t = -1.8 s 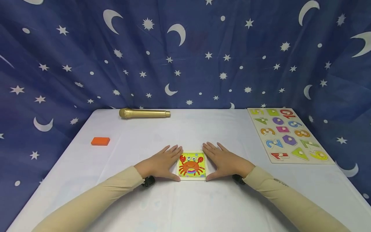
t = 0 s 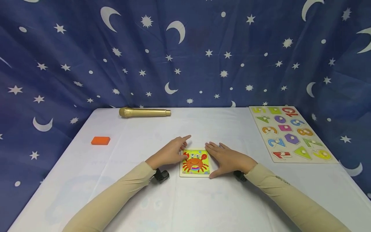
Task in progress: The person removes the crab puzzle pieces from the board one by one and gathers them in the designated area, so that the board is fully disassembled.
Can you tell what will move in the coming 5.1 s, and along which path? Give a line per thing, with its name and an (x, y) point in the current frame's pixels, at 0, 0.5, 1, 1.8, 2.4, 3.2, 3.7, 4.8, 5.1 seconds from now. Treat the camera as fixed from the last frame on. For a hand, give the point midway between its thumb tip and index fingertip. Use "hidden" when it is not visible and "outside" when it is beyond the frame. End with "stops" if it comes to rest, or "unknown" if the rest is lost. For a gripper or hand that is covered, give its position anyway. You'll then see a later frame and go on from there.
jigsaw piece with open red claw: (187, 155) (187, 155) (187, 155) (186, 158) (186, 158) (185, 125) stops
left hand: (189, 146) (189, 145) (190, 145) (189, 152) (186, 158) (185, 125) (186, 124) (190, 157) (192, 158)

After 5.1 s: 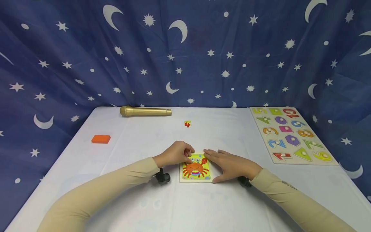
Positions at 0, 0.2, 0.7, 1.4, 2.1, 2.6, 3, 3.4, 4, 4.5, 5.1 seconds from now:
jigsaw piece with crab eyes: (195, 158) (195, 158) (195, 158) (195, 157) (196, 120) stops
left hand: (193, 158) (193, 158) (192, 159) (192, 158) (193, 120) (192, 122) (188, 124) (195, 123) (195, 120) (196, 138) (200, 162)

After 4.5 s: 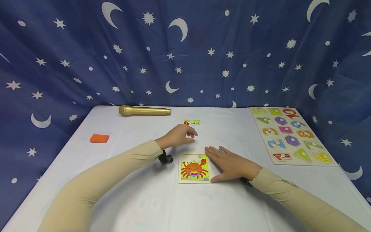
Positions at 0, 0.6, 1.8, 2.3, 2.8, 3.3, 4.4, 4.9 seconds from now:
jigsaw piece with round red claw: (203, 160) (203, 160) (203, 160) (203, 160) (203, 159) (201, 155) (206, 122) (206, 122)
left hand: (196, 138) (200, 163) (200, 160) (201, 160) (201, 159) (200, 153) (204, 122) (196, 122)

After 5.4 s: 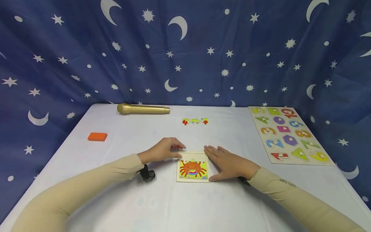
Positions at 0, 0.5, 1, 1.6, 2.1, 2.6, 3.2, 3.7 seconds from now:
yellow and orange jigsaw edge piece: (185, 166) (185, 166) (184, 166) (184, 166) (184, 165) (185, 159) (184, 129) (186, 129)
left hand: (183, 153) (183, 166) (183, 166) (183, 166) (183, 166) (182, 158) (182, 129) (183, 128)

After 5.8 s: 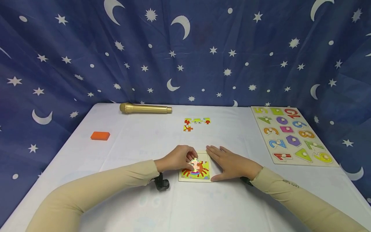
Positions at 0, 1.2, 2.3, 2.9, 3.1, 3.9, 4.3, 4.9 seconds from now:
orange crab body jigsaw piece: (195, 164) (197, 153) (198, 129) stops
left hand: (195, 164) (196, 151) (196, 128) (196, 128) (199, 137) (202, 166) stops

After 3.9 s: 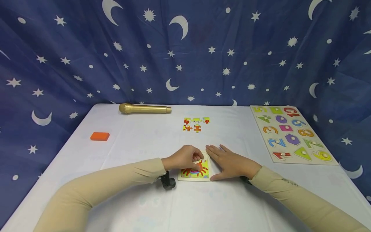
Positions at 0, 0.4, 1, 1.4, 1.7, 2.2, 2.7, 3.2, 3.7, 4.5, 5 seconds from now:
yellow and orange jigsaw edge piece: (203, 165) (203, 165) (203, 165) (203, 165) (203, 165) (203, 165) (203, 165) (201, 158) (203, 129) stops
left hand: (201, 165) (201, 166) (201, 165) (201, 165) (201, 165) (202, 167) (201, 166) (200, 157) (201, 130) (205, 128) (196, 136)

